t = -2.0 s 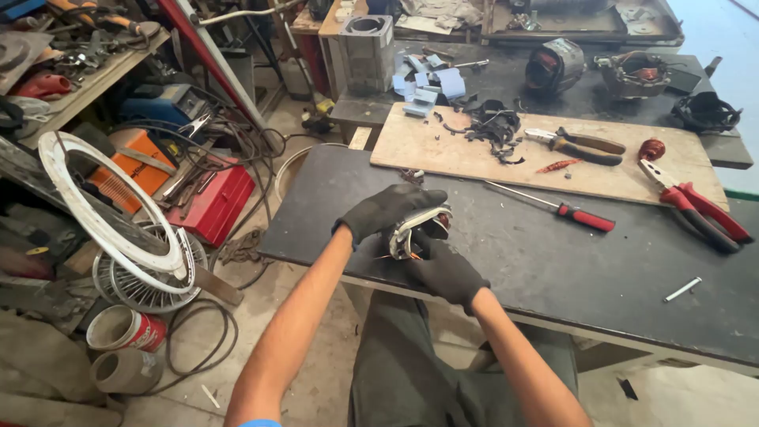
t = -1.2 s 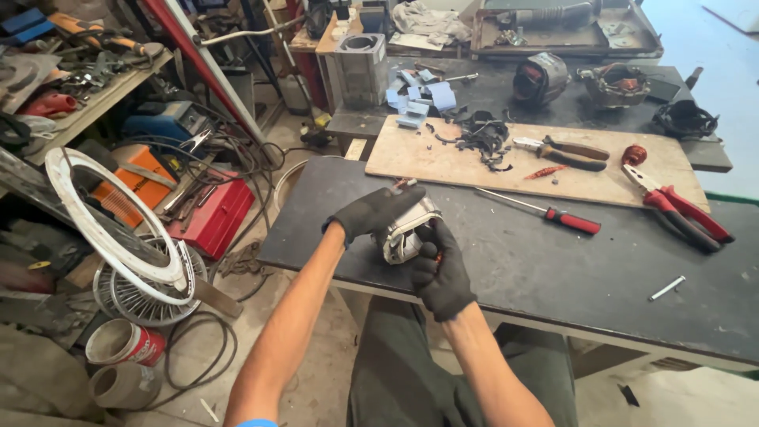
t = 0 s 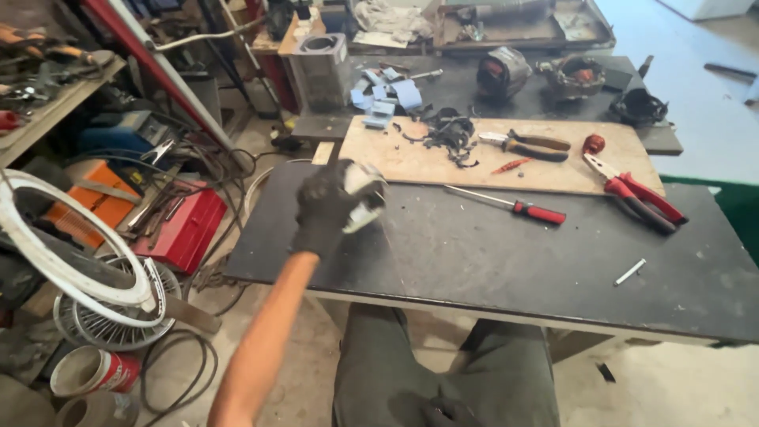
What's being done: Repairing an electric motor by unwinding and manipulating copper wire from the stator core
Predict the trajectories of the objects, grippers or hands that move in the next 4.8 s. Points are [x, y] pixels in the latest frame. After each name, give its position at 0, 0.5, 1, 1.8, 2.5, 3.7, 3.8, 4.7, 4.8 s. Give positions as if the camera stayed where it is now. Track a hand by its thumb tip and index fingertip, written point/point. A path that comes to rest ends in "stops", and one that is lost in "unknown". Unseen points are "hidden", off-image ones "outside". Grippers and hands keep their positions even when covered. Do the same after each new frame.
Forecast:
silver motor stator core: [359, 197] [344, 193] stops
wound copper wire bundle: hidden [451, 418] [486, 426] [457, 399] [474, 404] [439, 370] [446, 324] [427, 320] [426, 319]
left hand: [380, 186]/[352, 163] [360, 183]/[340, 161] [450, 396]/[445, 395] [435, 399]/[445, 407] [431, 377]/[425, 383] [426, 347]/[424, 344] [426, 354]/[427, 350] [411, 326]/[413, 326] [413, 327]/[411, 328]
right hand: [425, 396]/[425, 404] [426, 408]/[427, 407] [488, 397]/[476, 424] [451, 408]/[444, 395] [473, 424]/[474, 391] [451, 381]/[440, 358] [444, 346]/[450, 320] [424, 337]/[440, 317] [422, 333]/[438, 315]

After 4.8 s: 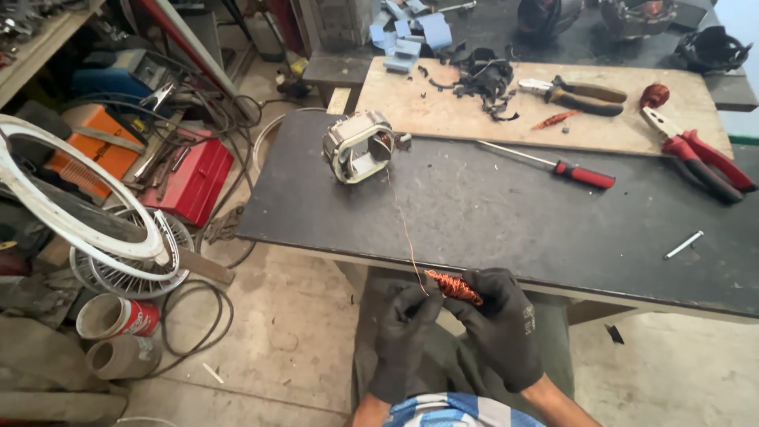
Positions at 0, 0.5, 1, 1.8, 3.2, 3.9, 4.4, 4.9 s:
silver motor stator core: [359, 147] [359, 147] [359, 147] [359, 147] [359, 147] [359, 147] [359, 147] [374, 141]
wound copper wire bundle: [453, 286] [437, 289] [395, 305] [409, 277] [423, 246] [422, 235] [405, 237] [450, 232]
left hand: [437, 293]/[435, 293] [432, 295]/[423, 290] [399, 312]/[392, 297] [401, 289]/[400, 266] [413, 245]/[410, 238] [402, 225]/[404, 222] [396, 157]/[384, 163] [409, 124]/[376, 120]
right hand: [448, 300]/[466, 282] [440, 307]/[438, 284] [408, 310]/[400, 290] [425, 282]/[418, 263] [433, 237]/[423, 232] [409, 241]/[407, 216] [410, 225]/[396, 227] [427, 221]/[428, 234]

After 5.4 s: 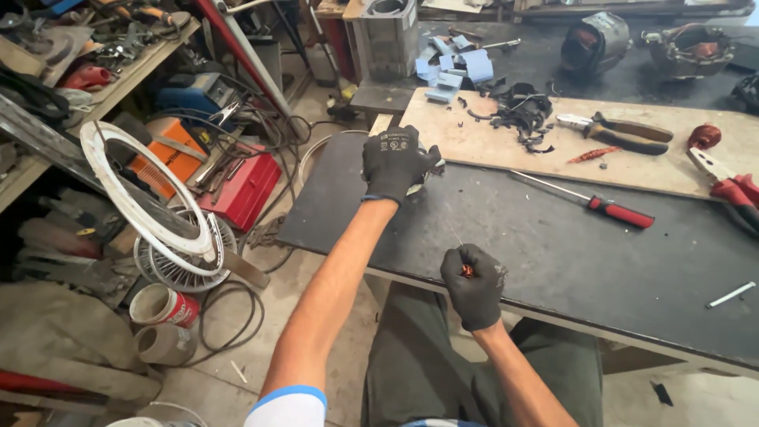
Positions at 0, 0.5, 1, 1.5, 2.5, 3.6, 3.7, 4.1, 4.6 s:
silver motor stator core: [407, 168] [427, 195] [423, 210] stops
wound copper wire bundle: [467, 270] [498, 324] [499, 296] [467, 318] [464, 254] [454, 274] [463, 283] [476, 302] [449, 271]
left hand: [438, 149]/[410, 146] [472, 182]/[437, 176] [454, 176]/[438, 171] [443, 172]/[434, 185] [439, 183]/[455, 167] [427, 155]/[390, 136] [425, 154]/[408, 154] [435, 160]/[413, 171] [433, 160]/[411, 166]
right hand: [455, 255]/[454, 270] [470, 314]/[493, 275] [491, 283]/[491, 264] [439, 307]/[427, 300] [441, 241]/[428, 248] [433, 262]/[420, 252] [440, 267]/[432, 242] [456, 287]/[452, 264] [427, 260]/[418, 244]

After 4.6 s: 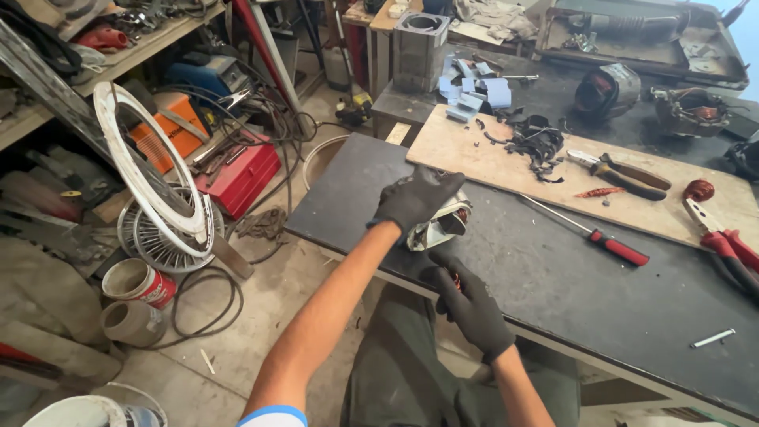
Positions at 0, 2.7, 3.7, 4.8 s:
wound copper wire bundle: [458, 282] hidden [438, 253] hidden
left hand: [458, 173]/[430, 177] [441, 282]/[442, 279] [387, 244]/[384, 231] [442, 207]/[425, 184]

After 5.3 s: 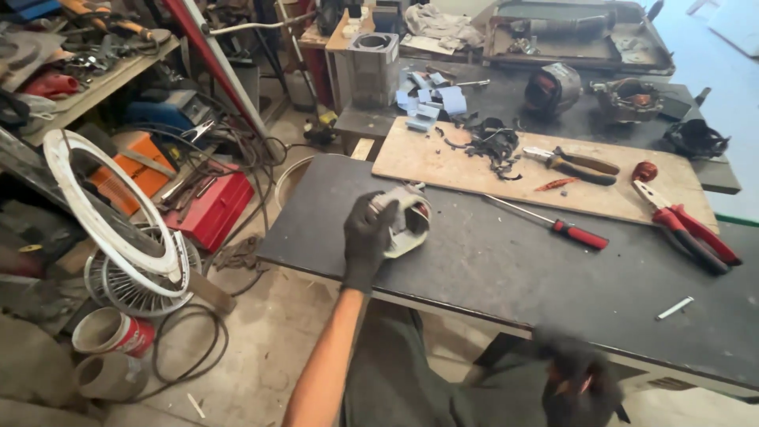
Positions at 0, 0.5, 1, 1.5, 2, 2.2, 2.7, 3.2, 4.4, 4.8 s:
silver motor stator core: [401, 222] [388, 207] [393, 212] [394, 215] [407, 228] stops
wound copper wire bundle: [574, 383] [473, 338] [473, 353] [490, 367] [457, 283] [446, 255] [429, 249] hidden [407, 268] [428, 288]
left hand: [392, 199]/[384, 195] [358, 177]/[372, 207] [361, 177]/[373, 204] [375, 191]/[373, 200] [381, 215]/[389, 206] [353, 207]/[389, 205] [365, 194]/[399, 193] [361, 192]/[400, 195] [365, 196]/[393, 205] [378, 207]/[383, 212]
right hand: [569, 355]/[548, 330] [474, 308]/[462, 318] [448, 333]/[457, 367] [467, 342]/[458, 337] [447, 283]/[449, 259] [434, 260]/[438, 240] [422, 259]/[419, 245] [411, 252]/[412, 245] [400, 224]/[396, 218] [410, 240]/[411, 231]

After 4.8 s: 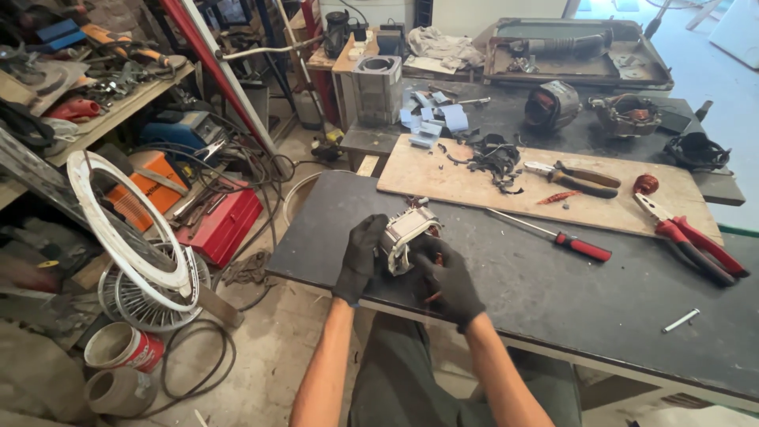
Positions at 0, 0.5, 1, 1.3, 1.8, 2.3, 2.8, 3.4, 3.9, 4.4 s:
left hand: [384, 217]/[389, 221] [380, 218]/[398, 209] [386, 220]/[399, 216] [380, 214]/[400, 217] [380, 206]/[401, 212] [379, 207]/[397, 208] [381, 205]/[399, 225] [379, 210]/[391, 244] [377, 204]/[398, 239] [375, 211]/[391, 244]
right hand: [415, 248]/[416, 239] [473, 308]/[466, 264] [446, 371]/[428, 337] [428, 324]/[419, 309] [422, 268]/[424, 258] [427, 260]/[430, 257] [410, 254]/[412, 249] [432, 239]/[441, 229] [415, 259]/[422, 255] [421, 246]/[438, 237]

